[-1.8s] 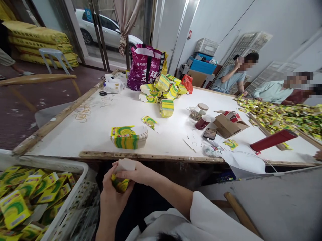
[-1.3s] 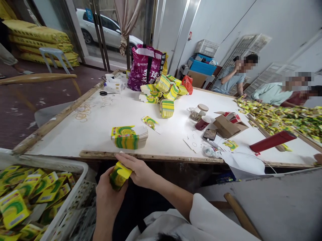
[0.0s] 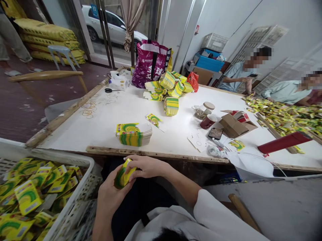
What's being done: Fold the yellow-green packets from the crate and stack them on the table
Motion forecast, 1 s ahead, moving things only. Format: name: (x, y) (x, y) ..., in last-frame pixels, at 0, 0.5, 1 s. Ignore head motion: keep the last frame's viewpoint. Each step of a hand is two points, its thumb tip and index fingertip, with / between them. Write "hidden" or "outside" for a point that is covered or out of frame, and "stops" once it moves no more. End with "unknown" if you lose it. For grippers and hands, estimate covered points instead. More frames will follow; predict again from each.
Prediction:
yellow-green carton: (124, 174) (124, 174) (45, 189)
right hand: (128, 180)/(125, 175) (126, 181)/(123, 173) (134, 133)/(136, 129)

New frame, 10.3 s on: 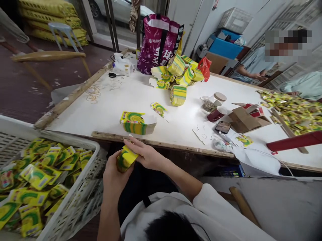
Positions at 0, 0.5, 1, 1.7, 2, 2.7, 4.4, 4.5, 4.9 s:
yellow-green carton: (126, 159) (125, 157) (28, 182) (28, 182) (28, 182) (28, 182) (28, 182) hidden hidden
yellow-green carton: (136, 118) (136, 118) (134, 116) (102, 164) (99, 170) (118, 152) hidden (44, 193) (44, 193)
left hand: (132, 162)/(123, 150) (134, 161)/(123, 150) (98, 159)/(87, 160) (101, 160)/(108, 148) (95, 168)/(106, 158) (100, 165)/(86, 155) unknown
right hand: (132, 156)/(121, 142) (129, 163)/(123, 148) (139, 121)/(143, 119) (121, 168)/(124, 160) (112, 186)/(116, 168) (133, 146)/(128, 149) (133, 130)/(135, 120) (138, 121)/(141, 118) (139, 123)/(140, 118)

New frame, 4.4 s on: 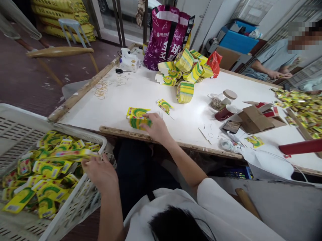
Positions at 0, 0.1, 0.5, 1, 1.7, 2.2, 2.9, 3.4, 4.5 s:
yellow-green carton: (139, 113) (139, 113) (137, 113) (106, 166) (132, 154) (136, 159) (135, 153) (133, 155) (53, 167)
yellow-green carton: hidden hidden hidden (141, 114) (141, 114) (141, 114) (141, 114) (141, 114) (110, 159)
right hand: (139, 127)/(141, 117) (144, 118)/(147, 115) (145, 120)/(146, 115) (117, 183)/(122, 164) (137, 158)/(132, 159) (133, 157)/(127, 148) (139, 151)/(130, 140) (138, 158)/(134, 146) (129, 159)/(131, 153)

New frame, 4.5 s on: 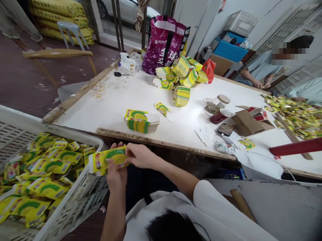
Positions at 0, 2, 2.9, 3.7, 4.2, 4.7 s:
yellow-green carton: (109, 159) (136, 156) (130, 158) (131, 157) (31, 177) (31, 177)
yellow-green carton: (139, 116) (139, 116) (139, 116) (139, 116) (140, 113) (101, 165)
left hand: (110, 157)/(116, 147) (146, 163)/(131, 146) (137, 164)/(129, 153) (135, 162)/(126, 150) (104, 156)/(100, 154) (97, 168)/(105, 152)
right hand: (127, 159)/(130, 154) (129, 153)/(129, 145) (137, 160)/(129, 155) (133, 164)/(128, 142) (144, 120)/(147, 117) (119, 170)/(122, 161)

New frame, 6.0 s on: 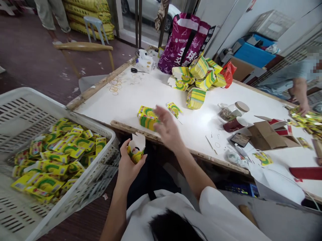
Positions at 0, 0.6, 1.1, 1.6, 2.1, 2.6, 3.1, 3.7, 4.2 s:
yellow-green carton: (136, 151) (143, 156) (141, 150) (141, 152) (137, 153) (65, 151) stops
yellow-green carton: (150, 112) (150, 112) (150, 112) (150, 112) (150, 112) (152, 111) (130, 117) (130, 117) (127, 120)
right hand: (154, 124)/(154, 107) (137, 153)/(131, 143) (144, 149)/(144, 131) (145, 154)/(140, 150) (139, 159)/(137, 136) (154, 117)/(157, 117) (138, 132)/(142, 125) (134, 126)/(136, 124) (144, 138)/(148, 134)

